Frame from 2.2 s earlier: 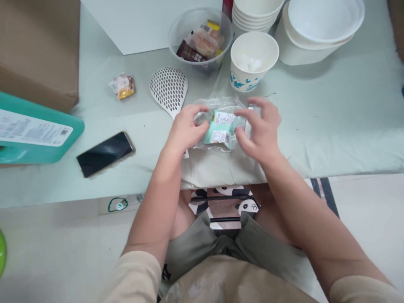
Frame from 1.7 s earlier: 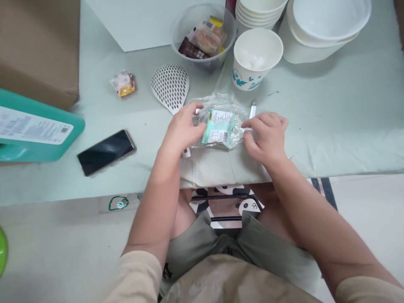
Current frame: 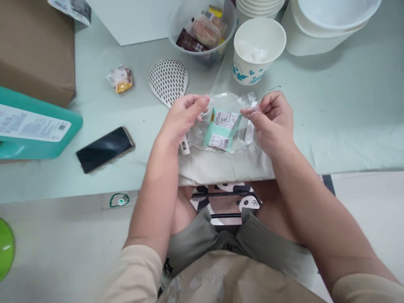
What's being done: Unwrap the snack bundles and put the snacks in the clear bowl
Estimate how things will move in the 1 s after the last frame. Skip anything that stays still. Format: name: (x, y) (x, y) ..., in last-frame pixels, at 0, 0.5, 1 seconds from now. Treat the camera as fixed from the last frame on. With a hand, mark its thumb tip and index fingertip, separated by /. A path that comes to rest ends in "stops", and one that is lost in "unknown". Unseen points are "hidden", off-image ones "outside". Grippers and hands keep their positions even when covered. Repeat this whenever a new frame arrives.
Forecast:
left hand: (206, 98)/(206, 107) (191, 89)/(190, 98) (199, 97)/(199, 103)
right hand: (248, 110)/(254, 108) (256, 107)/(260, 105) (257, 102)/(256, 97)

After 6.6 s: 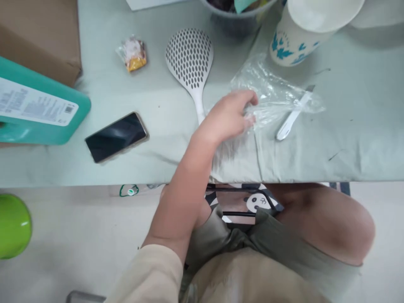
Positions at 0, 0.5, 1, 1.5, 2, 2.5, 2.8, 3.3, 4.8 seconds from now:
clear plastic wrap sheet: (268, 99) (256, 112) (265, 107) (254, 119) (266, 96) (267, 97) (265, 107) (264, 108) (276, 98)
left hand: (246, 118)/(258, 109) (234, 105)/(245, 91) (234, 89)/(231, 78) (218, 47)/(221, 63) (243, 78)/(229, 76) (227, 83)/(214, 76) (229, 80)/(214, 76) (227, 80)/(215, 78) (226, 88)/(223, 89)

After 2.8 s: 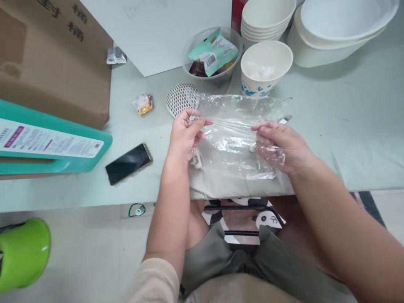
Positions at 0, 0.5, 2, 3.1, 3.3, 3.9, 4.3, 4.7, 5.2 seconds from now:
clear plastic wrap sheet: (236, 135) (237, 135) (243, 127) (240, 123) (235, 121) (237, 125) (241, 122) (240, 123) (238, 126)
left hand: (208, 118)/(197, 116) (207, 117)/(198, 118) (207, 123)/(204, 125) (214, 121)/(207, 120) (207, 113)/(200, 113) (211, 124)/(208, 121) (206, 122)/(209, 119) (202, 118)/(199, 122) (211, 123)/(206, 125)
right hand: (254, 128)/(255, 128) (282, 101)/(268, 117) (272, 119)/(280, 118) (266, 115)/(280, 96) (262, 116)/(266, 109) (262, 123)/(266, 119) (271, 117)/(274, 113) (279, 122)/(288, 121) (268, 117)/(273, 125)

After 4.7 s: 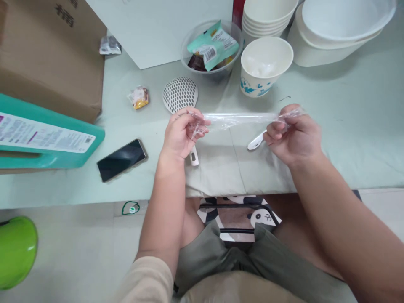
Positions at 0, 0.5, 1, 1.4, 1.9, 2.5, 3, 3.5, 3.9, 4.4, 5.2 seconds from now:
clear plastic wrap sheet: (239, 120) (236, 124) (236, 120) (237, 122) (220, 137) (251, 144) (252, 126) (242, 136) (250, 138) (243, 140) (243, 140)
left hand: (199, 114)/(197, 118) (209, 120)/(203, 121) (206, 122)/(202, 116) (207, 116)/(206, 123) (200, 115)/(194, 104) (239, 144)/(241, 127) (240, 136)/(244, 121) (227, 118)/(247, 121) (247, 149)/(245, 107) (246, 139)/(247, 135) (241, 141)/(249, 133)
right hand: (278, 120)/(287, 119) (267, 115)/(271, 123) (258, 118)/(266, 119) (274, 115)/(272, 123) (246, 172)/(238, 166) (254, 151)/(250, 160) (263, 125)/(246, 112) (244, 157)/(224, 148) (251, 150)/(226, 135) (239, 151)/(231, 147) (241, 138)/(234, 147)

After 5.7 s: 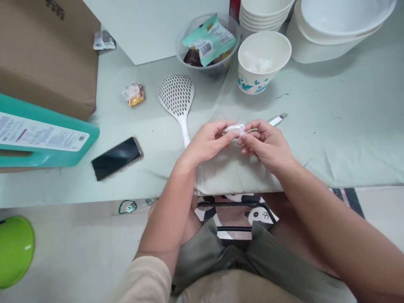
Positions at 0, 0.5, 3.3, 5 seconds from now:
small wrapped yellow and red snack: (133, 94) (133, 94) (133, 94) (178, 99)
right hand: (236, 135)/(243, 134) (233, 130)/(241, 132) (202, 107)/(206, 122) (223, 147)/(223, 154)

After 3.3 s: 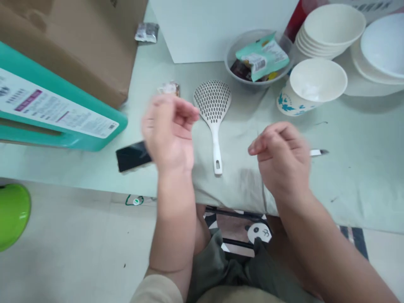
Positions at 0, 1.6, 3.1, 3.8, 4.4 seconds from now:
small wrapped yellow and red snack: (170, 89) (227, 108) (262, 140) (265, 140) (260, 134)
white utility knife: (314, 152) (314, 152) (296, 142) (276, 147) (268, 154)
right hand: (269, 128)/(264, 141) (264, 165)/(259, 171) (285, 158)/(282, 140) (273, 161)/(270, 140) (266, 166)/(258, 144)

